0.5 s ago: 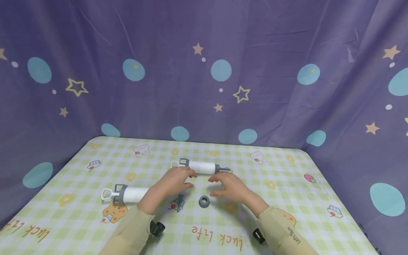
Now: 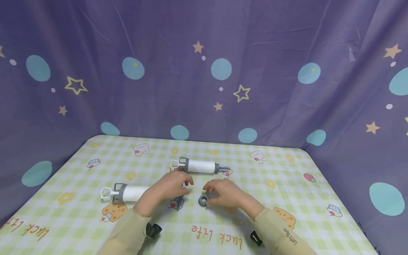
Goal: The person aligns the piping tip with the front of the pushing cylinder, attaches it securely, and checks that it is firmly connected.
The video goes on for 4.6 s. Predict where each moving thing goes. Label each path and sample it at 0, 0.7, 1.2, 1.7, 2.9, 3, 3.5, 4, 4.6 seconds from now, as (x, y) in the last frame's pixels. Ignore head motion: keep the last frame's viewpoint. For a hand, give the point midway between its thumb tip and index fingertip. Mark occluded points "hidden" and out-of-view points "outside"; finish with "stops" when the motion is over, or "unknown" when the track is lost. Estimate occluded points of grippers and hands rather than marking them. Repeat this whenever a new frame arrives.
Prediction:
grey coupler ring: (203, 201) (204, 200) (203, 201) (203, 201) (206, 195) (207, 194) (210, 187) (213, 181) (213, 174)
metal piping tip: (179, 205) (179, 205) (179, 205) (180, 205) (185, 196) (186, 194) (191, 183) (193, 178) (196, 169)
left hand: (186, 189) (181, 196) (181, 197) (178, 198) (186, 188) (187, 188) (190, 182) (193, 174) (193, 165)
right hand: (200, 196) (198, 201) (197, 201) (197, 201) (201, 194) (201, 193) (203, 188) (206, 183) (207, 174)

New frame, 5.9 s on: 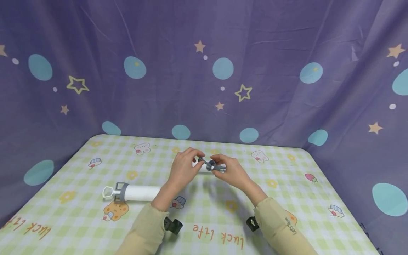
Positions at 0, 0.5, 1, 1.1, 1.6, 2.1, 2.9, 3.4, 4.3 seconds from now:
grey coupler ring: (211, 165) (210, 166) (212, 166) (212, 166) (213, 166) (213, 168) (211, 172) (211, 174) (212, 177)
metal piping tip: (205, 161) (206, 163) (209, 164) (209, 164) (212, 165) (215, 168) (213, 172) (213, 174) (214, 177)
left hand: (199, 159) (202, 162) (205, 163) (206, 164) (209, 166) (203, 168) (179, 176) (167, 184) (155, 195)
right hand: (207, 165) (206, 167) (207, 167) (207, 167) (207, 168) (207, 169) (206, 173) (206, 174) (207, 177)

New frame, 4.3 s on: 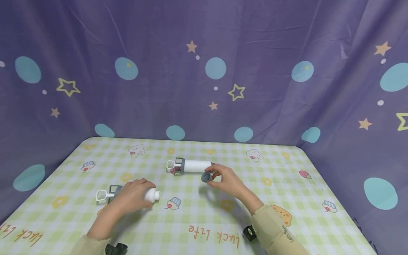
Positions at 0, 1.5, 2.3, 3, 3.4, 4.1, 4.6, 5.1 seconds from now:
white piping cylinder with plunger: (130, 195) (138, 190) (157, 179) (169, 175) (173, 173) stops
left hand: (150, 196) (157, 186) (176, 177) (187, 176) (190, 176) (193, 176) stops

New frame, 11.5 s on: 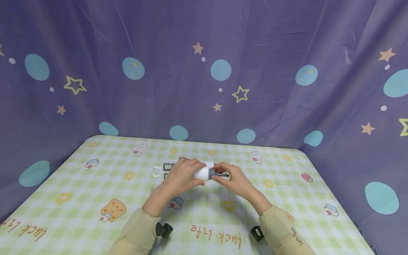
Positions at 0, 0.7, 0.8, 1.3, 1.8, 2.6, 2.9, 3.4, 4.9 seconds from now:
white piping cylinder with plunger: (184, 172) (184, 173) (184, 173) (185, 174) (184, 174) (185, 173) (183, 172) (177, 175) (163, 188)
grey coupler ring: (211, 174) (212, 175) (212, 175) (212, 174) (212, 175) (212, 175) (210, 173) (204, 176) (189, 189)
metal piping tip: (221, 175) (222, 175) (222, 175) (222, 176) (222, 176) (222, 176) (220, 176) (214, 177) (196, 189)
left hand: (201, 175) (202, 176) (202, 176) (202, 176) (201, 176) (201, 176) (199, 175) (193, 178) (180, 191)
right hand: (208, 173) (207, 176) (207, 175) (208, 174) (206, 176) (206, 175) (203, 174) (198, 177) (184, 190)

